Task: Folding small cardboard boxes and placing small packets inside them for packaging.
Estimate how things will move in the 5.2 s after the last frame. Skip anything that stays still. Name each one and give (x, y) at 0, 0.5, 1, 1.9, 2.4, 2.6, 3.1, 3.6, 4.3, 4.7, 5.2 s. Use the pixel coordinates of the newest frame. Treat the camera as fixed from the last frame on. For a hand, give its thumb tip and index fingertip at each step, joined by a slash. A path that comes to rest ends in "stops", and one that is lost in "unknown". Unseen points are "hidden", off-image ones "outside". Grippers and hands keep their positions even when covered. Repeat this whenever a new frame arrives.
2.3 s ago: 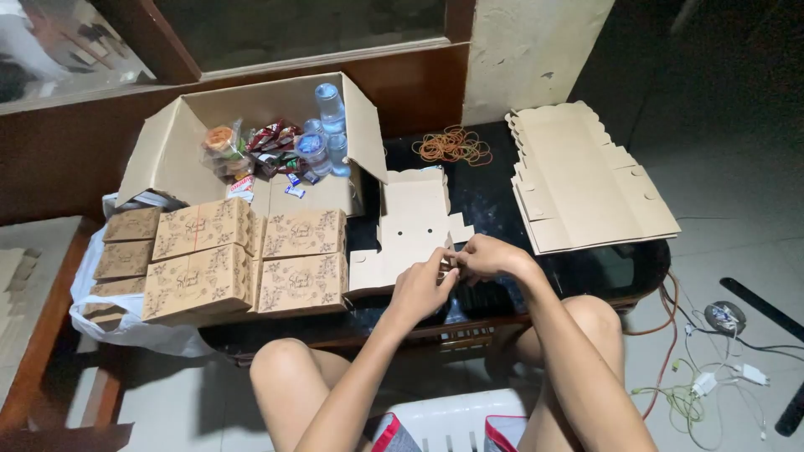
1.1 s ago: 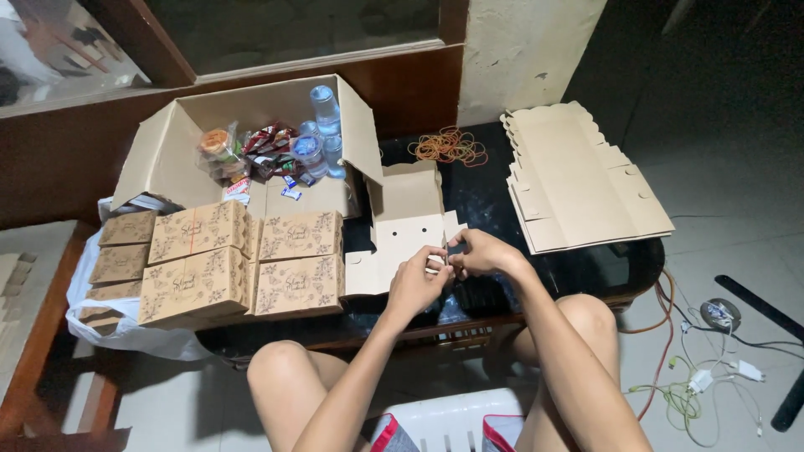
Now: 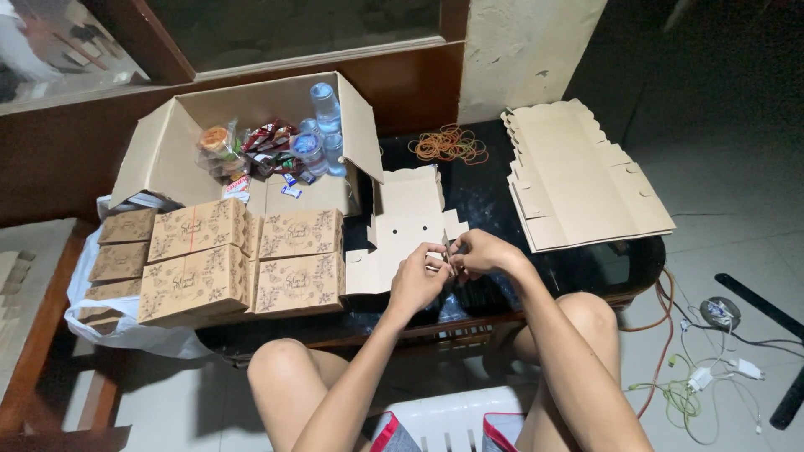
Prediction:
left hand: (447, 271)/(445, 252) (446, 274)/(444, 253) (445, 272)/(443, 252) (446, 273)/(445, 253) (447, 273)/(444, 253) (445, 269)/(445, 252) (445, 275)/(443, 252) (446, 277)/(449, 254) (449, 275)/(453, 273) (449, 285)/(456, 273) (433, 285)/(438, 281)
right hand: (452, 261)/(453, 259) (457, 271)/(463, 248) (461, 262)/(464, 242) (453, 269)/(466, 239) (459, 269)/(461, 248) (456, 268)/(460, 249) (452, 267)/(452, 250) (462, 274)/(453, 252) (454, 270)/(455, 249) (461, 262)/(449, 248) (458, 288)/(455, 280)

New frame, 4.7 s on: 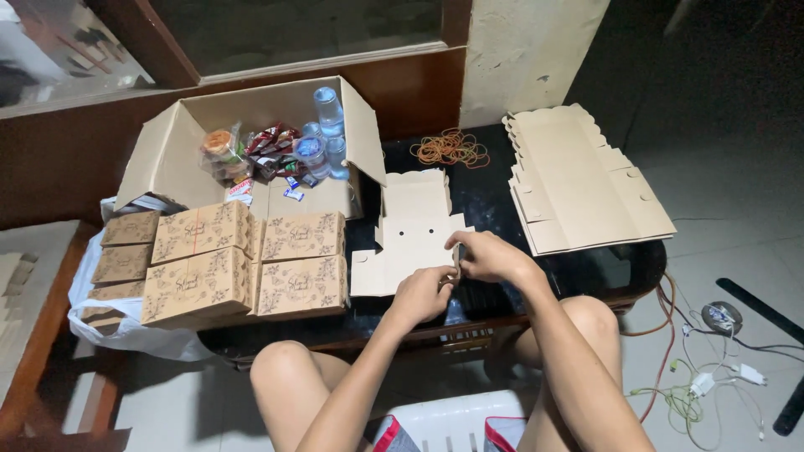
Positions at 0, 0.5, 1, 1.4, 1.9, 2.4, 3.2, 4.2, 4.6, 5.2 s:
small folding kraft cardboard box: (416, 239) (414, 237) (443, 231) stops
left hand: (449, 287)/(457, 275) (433, 287)/(439, 284) (417, 289)/(423, 287) (409, 289)/(411, 286) (413, 265)/(408, 253) (418, 255)/(415, 257) (398, 260)/(379, 249) (419, 260)/(414, 253) (417, 262)/(414, 254) (412, 273)/(395, 245)
right hand: (461, 265)/(450, 251) (458, 291)/(455, 282) (472, 264)/(476, 251) (447, 293)/(444, 278) (433, 288)/(435, 283) (423, 269)/(427, 273) (424, 269)/(430, 271) (419, 267)/(423, 272) (419, 267)/(425, 271) (425, 270)/(431, 273)

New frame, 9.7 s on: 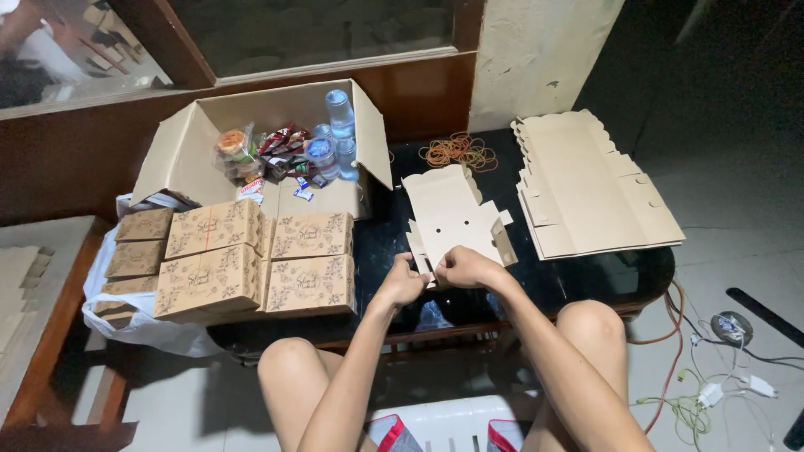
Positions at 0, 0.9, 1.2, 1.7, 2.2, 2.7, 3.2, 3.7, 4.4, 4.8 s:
small folding kraft cardboard box: (454, 232) (455, 233) (454, 232) (457, 251) (457, 248) (456, 248) (454, 248) (456, 245) (455, 248) (447, 248)
left hand: (430, 276)/(412, 258) (434, 269)/(419, 252) (439, 269)/(422, 253) (420, 272)/(399, 246) (433, 266)/(424, 257) (434, 272)/(424, 257) (428, 275)/(419, 264) (431, 277)/(418, 261) (435, 277)/(422, 256) (419, 275)/(416, 237)
right hand: (434, 271)/(441, 280) (441, 275)/(446, 280) (435, 282)/(445, 274) (441, 298)/(444, 285) (454, 293)/(439, 239) (448, 288)/(436, 252) (448, 284)/(427, 259) (442, 261)/(422, 232) (477, 244)/(474, 230) (481, 256)/(492, 244)

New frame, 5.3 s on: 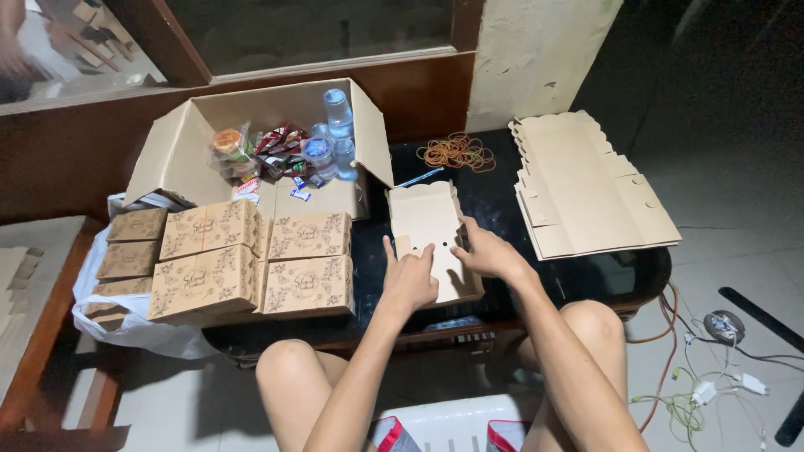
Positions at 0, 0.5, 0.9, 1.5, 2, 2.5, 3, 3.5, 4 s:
left hand: (428, 280)/(430, 247) (433, 281)/(439, 253) (435, 290)/(436, 267) (443, 296)/(441, 268) (446, 298)/(440, 265) (449, 299)/(440, 264) (425, 270)/(412, 235) (416, 276)/(405, 251) (422, 276)/(405, 258)
right hand: (453, 251)/(460, 222) (442, 262)/(445, 244) (442, 261)/(441, 249) (481, 284)/(464, 266) (474, 272)/(455, 242) (463, 261)/(457, 260) (471, 272)/(453, 239) (458, 265)/(452, 246) (454, 260)/(453, 257)

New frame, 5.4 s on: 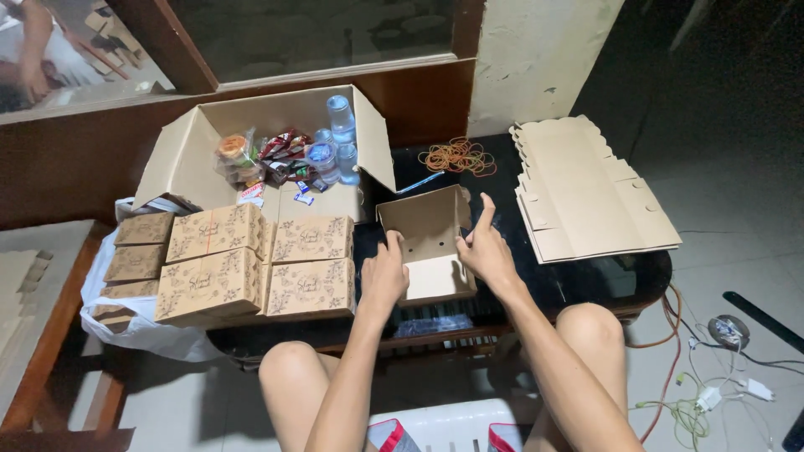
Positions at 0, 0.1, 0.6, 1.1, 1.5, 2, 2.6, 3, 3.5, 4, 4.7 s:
small folding kraft cardboard box: (427, 251) (429, 252) (428, 251) (433, 257) (437, 258) (423, 261) (403, 272) (403, 261) (407, 260) (402, 257) (403, 255)
left hand: (400, 266)/(399, 244) (400, 268)/(401, 244) (399, 268)/(400, 246) (395, 265)/(398, 241) (404, 253)/(399, 243) (448, 269)/(438, 273) (434, 276)/(426, 282) (438, 264)/(441, 265) (443, 268)/(445, 271) (432, 262)/(435, 265) (431, 260)/(434, 264)
right hand: (462, 243)/(485, 199) (455, 244)/(473, 218) (452, 235)/(464, 225) (469, 245)/(474, 244) (466, 253)/(466, 248) (456, 247)/(458, 244) (448, 264)/(441, 265) (444, 262)/(443, 268) (442, 263)/(450, 271) (442, 258)/(443, 270) (435, 259)/(436, 274)

